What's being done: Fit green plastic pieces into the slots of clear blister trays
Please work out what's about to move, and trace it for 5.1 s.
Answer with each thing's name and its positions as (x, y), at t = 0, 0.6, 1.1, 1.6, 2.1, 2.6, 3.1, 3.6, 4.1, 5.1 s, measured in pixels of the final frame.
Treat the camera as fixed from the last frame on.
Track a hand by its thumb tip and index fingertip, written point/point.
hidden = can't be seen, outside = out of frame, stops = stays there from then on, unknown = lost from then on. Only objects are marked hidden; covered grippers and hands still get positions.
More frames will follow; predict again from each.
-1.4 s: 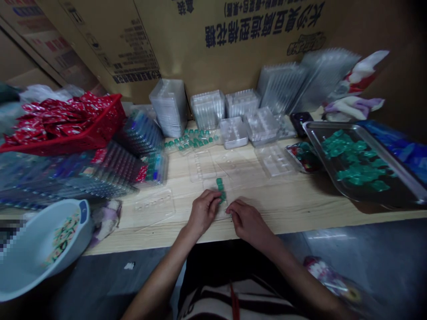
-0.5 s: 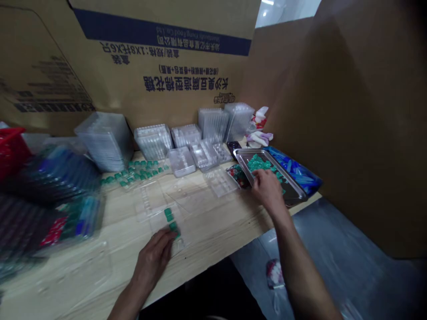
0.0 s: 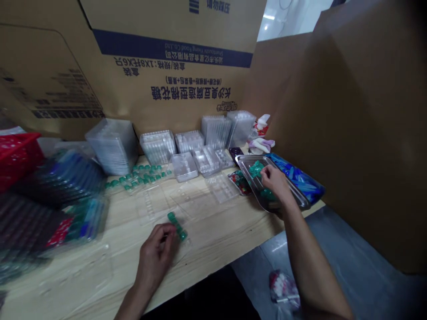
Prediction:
clear blister tray: (173, 229) (173, 229) (173, 229) (173, 229) (175, 238) (170, 243) (170, 243) (170, 243) (170, 243) (170, 247)
green plastic piece: hidden (184, 212) (173, 222) (172, 233) (175, 238) (177, 244) (173, 244) (170, 249) (176, 254) hidden
left hand: (174, 235)/(176, 233) (185, 211)/(185, 207) (175, 220)/(175, 217) (173, 236)/(173, 229) (188, 251)/(195, 249) (175, 246)/(174, 239) (171, 246)/(172, 240) (168, 252)/(169, 243) (175, 254)/(175, 247) (189, 262)/(194, 254)
right hand: (263, 173)/(261, 174) (197, 214)/(192, 212) (189, 238)/(173, 221) (200, 229)/(190, 229) (205, 240)/(194, 241) (197, 257)/(178, 240) (195, 258)/(174, 245) (192, 256)/(170, 248) (195, 251)/(177, 255) (205, 269)/(186, 261)

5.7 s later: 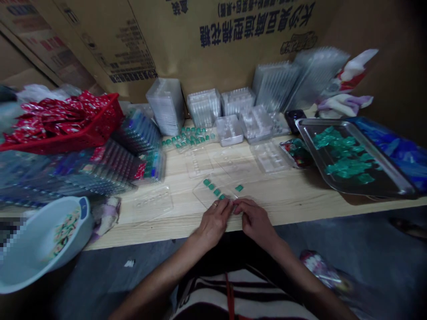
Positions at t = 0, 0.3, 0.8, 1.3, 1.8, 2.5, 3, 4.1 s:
green plastic piece: hidden (227, 204) (227, 202) (222, 198) (218, 194) (220, 192) (223, 201) hidden
left hand: (223, 218)/(235, 205) (217, 207)/(221, 204) (225, 206)/(231, 200) (226, 209)/(232, 202) (217, 191)/(220, 190) (217, 191)/(217, 185) (224, 200)/(221, 195) (224, 198)/(229, 197)
right hand: (247, 219)/(235, 216) (249, 210)/(235, 203) (239, 207)/(225, 200) (239, 211)/(227, 207) (240, 199)/(230, 189) (225, 197)/(219, 194) (229, 205)/(230, 207) (246, 212)/(230, 204)

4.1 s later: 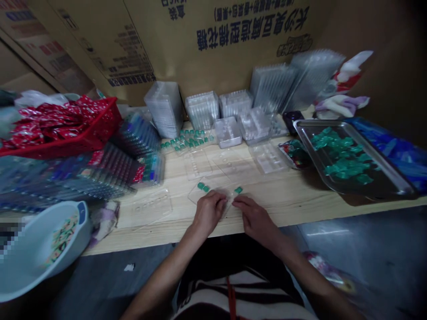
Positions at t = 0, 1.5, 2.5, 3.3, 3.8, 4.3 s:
clear blister tray: (209, 198) (209, 208) (182, 137) (186, 135) stops
clear blister tray: (197, 164) (197, 164) (197, 164) (203, 188) (205, 192) (209, 193)
green plastic piece: (238, 190) (238, 190) (238, 190) (238, 191) (215, 188) (190, 186)
left hand: (224, 200)/(229, 199) (190, 203)/(189, 194) (179, 138)/(170, 132) (213, 203)/(217, 200) (228, 194)/(225, 183) (191, 188)/(191, 181)
right hand: (246, 214)/(230, 206) (235, 221)/(222, 216) (241, 207)/(235, 198) (239, 193)/(237, 189) (228, 197)/(220, 189) (232, 218)/(216, 211)

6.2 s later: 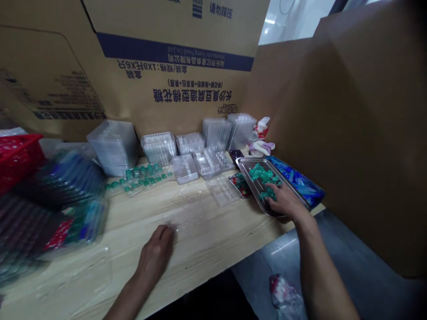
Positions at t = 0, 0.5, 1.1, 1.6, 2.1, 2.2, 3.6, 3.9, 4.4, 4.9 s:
clear blister tray: (179, 222) (175, 231) (175, 231) (175, 231) (172, 244) (171, 244) (167, 246) (167, 248) (167, 250) (172, 251)
green plastic piece: hidden hidden hidden (149, 246) hidden hidden hidden hidden hidden (154, 262)
green plastic piece: hidden hidden (182, 218) (159, 224) hidden hidden hidden hidden hidden (166, 252)
handful of green plastic pieces: (270, 192) (263, 177) (194, 218) (185, 228) (185, 229) (186, 230) (189, 232) stops
left hand: (170, 236)/(175, 231) (171, 228)/(174, 224) (180, 218)/(179, 216) (158, 225)/(157, 219) (164, 242)/(170, 242) (163, 242)/(169, 242) (159, 247)/(165, 242) (163, 250)/(170, 247) (166, 255)/(171, 244) (166, 245)/(169, 250)
right hand: (267, 196)/(266, 185) (263, 178)/(263, 174) (195, 217)/(196, 211) (186, 230)/(186, 225) (186, 232)/(186, 227) (187, 231)/(186, 226) (189, 236)/(185, 229) stops

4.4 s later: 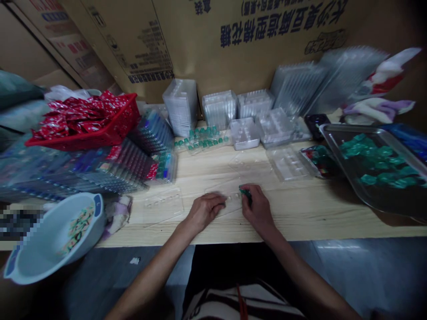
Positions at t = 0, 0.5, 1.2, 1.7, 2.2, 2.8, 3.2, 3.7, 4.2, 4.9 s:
clear blister tray: (224, 201) (228, 203) (231, 199) (231, 199) (226, 189) (219, 187) stops
green plastic piece: hidden (215, 206) (202, 185) stops
green plastic piece: hidden hidden hidden hidden (240, 176) (225, 172) (218, 173) (210, 173) (202, 174) (211, 178)
handful of green plastic pieces: (246, 194) (245, 193) (243, 189) (253, 189) (247, 184) (244, 183) (237, 183) (241, 188) (241, 190) (238, 193)
left hand: (223, 205)/(227, 197) (222, 197)/(224, 202) (301, 140)/(294, 146) (305, 145)/(308, 141) (221, 200)/(228, 183) (223, 169)/(222, 170) (232, 175)/(233, 177) (236, 183)/(236, 178) (212, 172)/(206, 166) (212, 176)/(214, 173)
right hand: (245, 197)/(240, 190) (244, 196)/(239, 190) (245, 196)/(240, 187) (251, 193)/(248, 185) (245, 180)/(244, 176) (242, 178)/(239, 169) (235, 181)/(237, 179) (239, 186)/(239, 177) (241, 188)/(238, 183) (237, 189)/(235, 188)

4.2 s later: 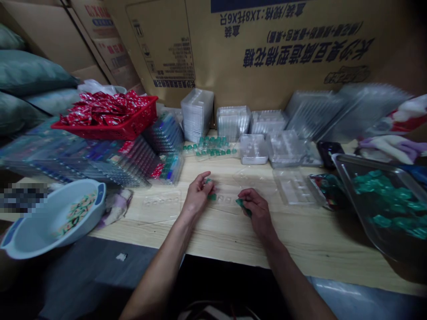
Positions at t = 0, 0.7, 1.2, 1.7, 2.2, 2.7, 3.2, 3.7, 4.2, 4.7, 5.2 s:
green plastic piece: (207, 181) (214, 188) (221, 196) (218, 194) (218, 194) (218, 193) hidden hidden hidden hidden (217, 191)
handful of green plastic pieces: (243, 205) (239, 207) (236, 208) (236, 205) (235, 206) (234, 205) (235, 199) (241, 202) (243, 203) (241, 207) (239, 211)
left hand: (216, 181)/(212, 174) (216, 185)/(219, 183) (221, 197)/(224, 196) (218, 195)/(222, 195) (217, 197)/(220, 193) (210, 201)/(220, 196) (221, 196)/(227, 189) (236, 198)/(234, 196) (229, 197)/(230, 196) (231, 199)/(231, 193) (233, 205)/(236, 198)
right hand: (243, 203)/(241, 198) (239, 204)/(237, 202) (236, 205)/(233, 204) (235, 202)/(235, 200) (235, 203)/(233, 202) (235, 203)/(233, 203) (236, 200)/(237, 194) (236, 201)/(235, 198) (236, 203)/(234, 193) (233, 203)/(232, 200) (237, 203)/(236, 202)

